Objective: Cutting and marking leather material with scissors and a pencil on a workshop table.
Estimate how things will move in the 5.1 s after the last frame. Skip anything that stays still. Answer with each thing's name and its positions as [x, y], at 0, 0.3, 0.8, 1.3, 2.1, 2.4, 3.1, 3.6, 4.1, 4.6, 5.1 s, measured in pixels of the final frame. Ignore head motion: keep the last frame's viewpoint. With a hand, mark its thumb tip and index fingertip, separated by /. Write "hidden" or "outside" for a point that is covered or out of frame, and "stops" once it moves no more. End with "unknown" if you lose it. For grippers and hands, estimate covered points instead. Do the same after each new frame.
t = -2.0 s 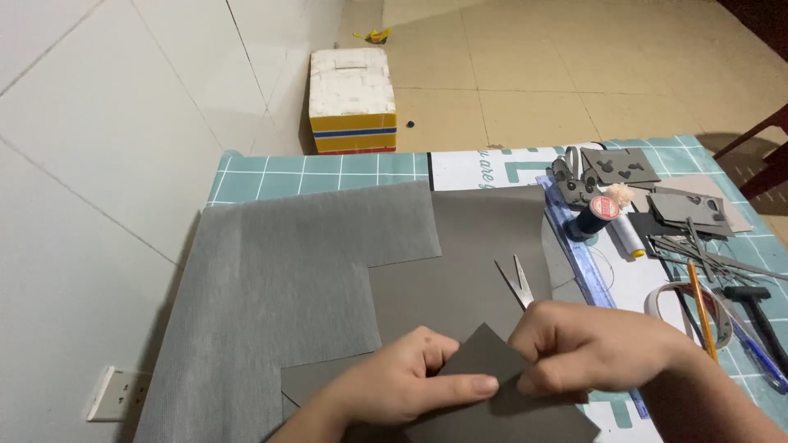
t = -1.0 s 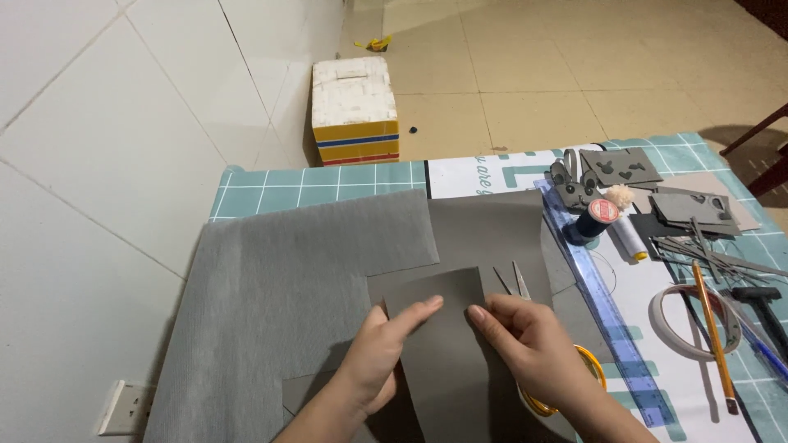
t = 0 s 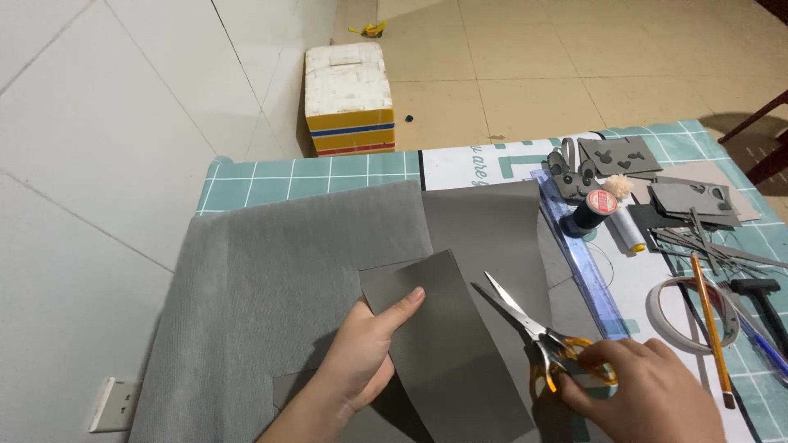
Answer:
orange-handled scissors: [542, 336] [554, 339] [512, 363] [511, 359] [508, 360] [507, 357] [513, 350] [511, 349] [535, 317] [534, 301] [529, 324]
long gray leather rectangle: [446, 348] [444, 349] [450, 362] [449, 357] [447, 356] [447, 356] [453, 362] [452, 362] [455, 364] [415, 361] [416, 342]
left hand: [425, 288]/[426, 290] [423, 292]/[420, 290] [438, 308]/[444, 289] [434, 306]/[440, 283] [434, 304]/[442, 287] [432, 303]/[436, 278] [443, 314]/[450, 303] [443, 311]/[450, 297] [446, 313]/[454, 295] [401, 296]/[436, 304] [391, 296]/[406, 337]
right hand: [558, 381]/[578, 372] [567, 376]/[563, 372] [520, 395]/[523, 427] [507, 394]/[518, 433] [501, 396]/[510, 430] [497, 398]/[515, 423] [511, 388]/[518, 425] [501, 386]/[508, 421] [531, 349]/[520, 381] [524, 317]/[540, 309] [436, 292]/[476, 294]

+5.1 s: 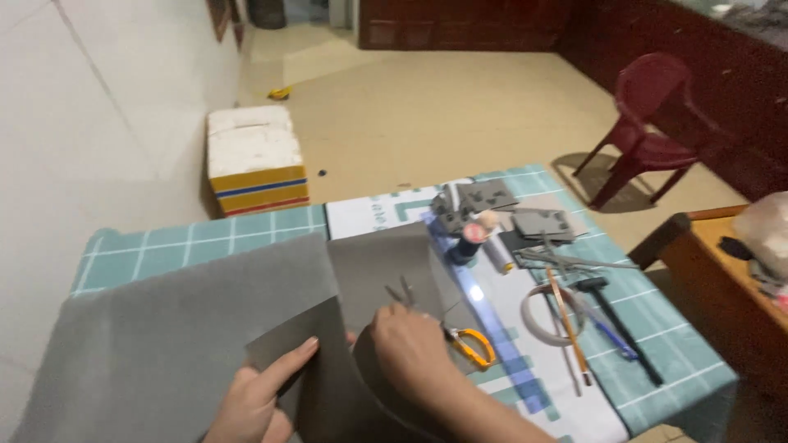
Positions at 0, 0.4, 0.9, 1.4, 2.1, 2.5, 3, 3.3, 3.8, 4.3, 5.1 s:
long gray leather rectangle: [330, 388] [335, 368] [339, 378] [381, 370] [346, 397] [348, 396] [349, 389] [352, 393] [349, 374] [365, 360] [386, 376]
small gray leather square: hidden hidden hidden hidden [353, 330] [366, 345] [366, 338] [369, 341] [349, 321] [337, 325] [344, 371]
left hand: [302, 347]/[319, 385] [303, 321]/[318, 318] [303, 322]/[317, 312] [311, 336]/[325, 316] [329, 340]/[334, 314] [331, 338]/[354, 319] [337, 365]/[351, 341] [321, 357]/[345, 347] [324, 341]/[323, 349] [334, 345]/[336, 323] [340, 357]/[329, 364]
right hand: [349, 335]/[387, 330] [570, 250]/[567, 246] [345, 334]/[368, 346] [367, 328]/[387, 342] [349, 336]/[362, 344] [377, 309]/[388, 331] [383, 307]/[392, 327] [388, 312]/[389, 326] [379, 347]/[375, 327] [378, 313]/[375, 310] [377, 331]/[381, 346]

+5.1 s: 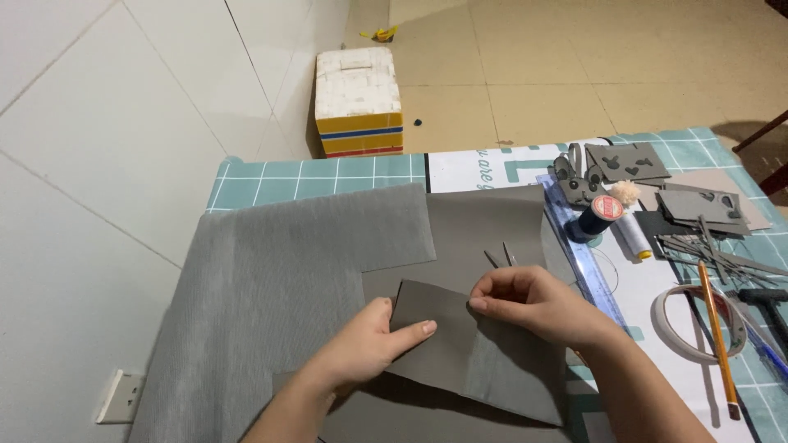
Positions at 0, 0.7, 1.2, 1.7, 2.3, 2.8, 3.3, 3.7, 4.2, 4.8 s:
orange-handled scissors: [527, 302] [527, 302] [552, 339] [595, 359] [515, 349] [490, 342] [484, 336] [484, 337] [488, 342] [491, 343]
long gray leather rectangle: [478, 351] [452, 296] [458, 291] [441, 292] [446, 302] [445, 310] stops
small gray leather square: [433, 335] [403, 299] [414, 296] [410, 298] [426, 305] [424, 315] stops
left hand: [432, 321]/[418, 324] [399, 288]/[398, 292] [412, 286]/[425, 290] [409, 286]/[421, 267] [426, 294]/[411, 324] [424, 300]/[417, 302] [421, 301]/[435, 296] [422, 303]/[436, 297] [425, 301]/[439, 296] [422, 300]/[432, 291]
right hand: [473, 302]/[475, 317] [533, 245]/[522, 241] [564, 381]/[594, 371] [603, 394]/[626, 402] [506, 374]/[510, 387] [494, 371]/[495, 396] [492, 371]/[490, 397] [490, 373]/[491, 396] [493, 376]/[489, 394] [491, 374]/[483, 376]

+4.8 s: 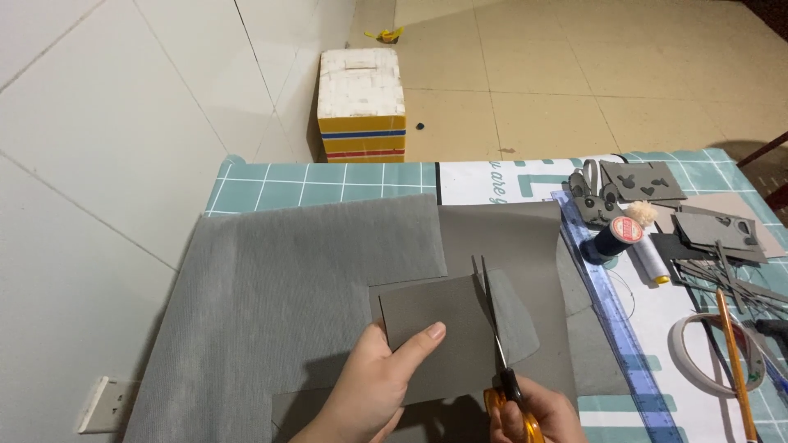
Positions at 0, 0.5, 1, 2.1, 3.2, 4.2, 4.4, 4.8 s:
orange-handled scissors: [505, 369] [499, 366] [586, 328] [590, 359] stops
long gray leather rectangle: [462, 335] [461, 332] [455, 330] [440, 314] [440, 313] [475, 361] [559, 349] [647, 357]
small gray leather square: [437, 340] [435, 337] [436, 333] [403, 322] [403, 325] [442, 403] [450, 404] [466, 405]
left hand: [437, 324]/[446, 312] [435, 321]/[435, 316] [434, 319]/[438, 311] [398, 310]/[375, 329] [398, 312]/[369, 331] [453, 366]/[457, 347] [454, 355]/[468, 326] [459, 363]/[476, 350]
right hand: [499, 398]/[489, 398] [496, 399]/[488, 396] [594, 346]/[567, 377] [559, 314]/[566, 306] [691, 277]/[682, 272] [479, 374]/[520, 378] [576, 344]/[584, 331] [722, 337]/[711, 300]

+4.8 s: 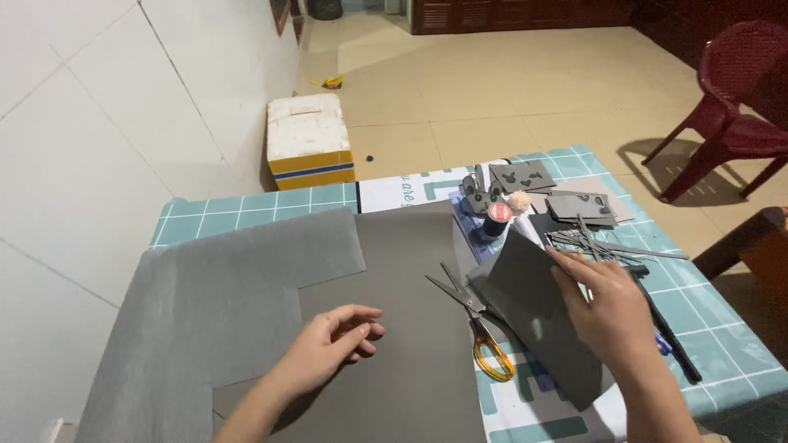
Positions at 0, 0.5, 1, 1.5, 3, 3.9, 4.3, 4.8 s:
small gray leather square: [373, 361] [391, 361] [269, 331] stops
orange pencil: [586, 303] [586, 303] [590, 273] hidden [389, 294] [384, 294] [382, 298] [380, 301]
left hand: [365, 329]/[382, 320] [375, 360]/[351, 332] [257, 343]/[215, 299] [267, 373]/[284, 340] [266, 341]/[276, 315] [288, 340]/[284, 299] [293, 343]/[283, 302] [286, 347]/[292, 305]
right hand: [559, 277]/[550, 252] [458, 331]/[448, 316] [583, 295]/[598, 276] [562, 243]/[562, 246] [375, 292]/[364, 295] [371, 299]/[352, 309] [368, 296]/[353, 308] [365, 293]/[353, 307]

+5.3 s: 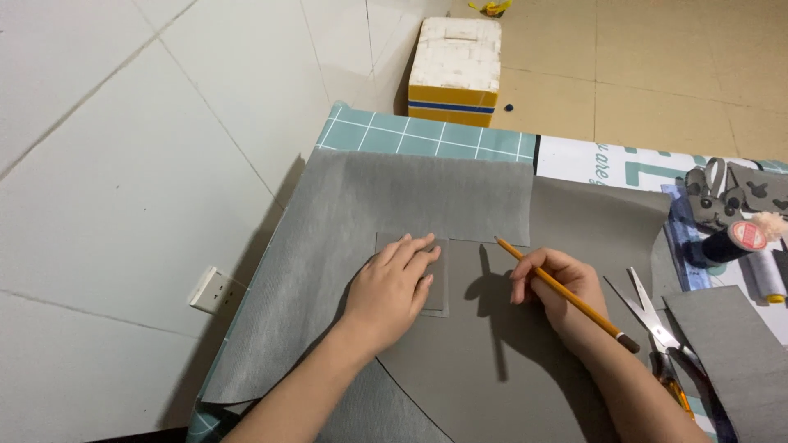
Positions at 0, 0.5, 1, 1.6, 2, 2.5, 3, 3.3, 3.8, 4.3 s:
orange pencil: [566, 294] [560, 295] [559, 279] [532, 249] stops
left hand: [428, 278]/[436, 253] [441, 289]/[446, 247] [435, 282]/[444, 245] stops
right hand: [530, 280]/[510, 278] [529, 283]/[504, 280] [530, 245]/[511, 268] [487, 217]/[488, 249] [485, 213]/[480, 246] [487, 216]/[482, 250] stops

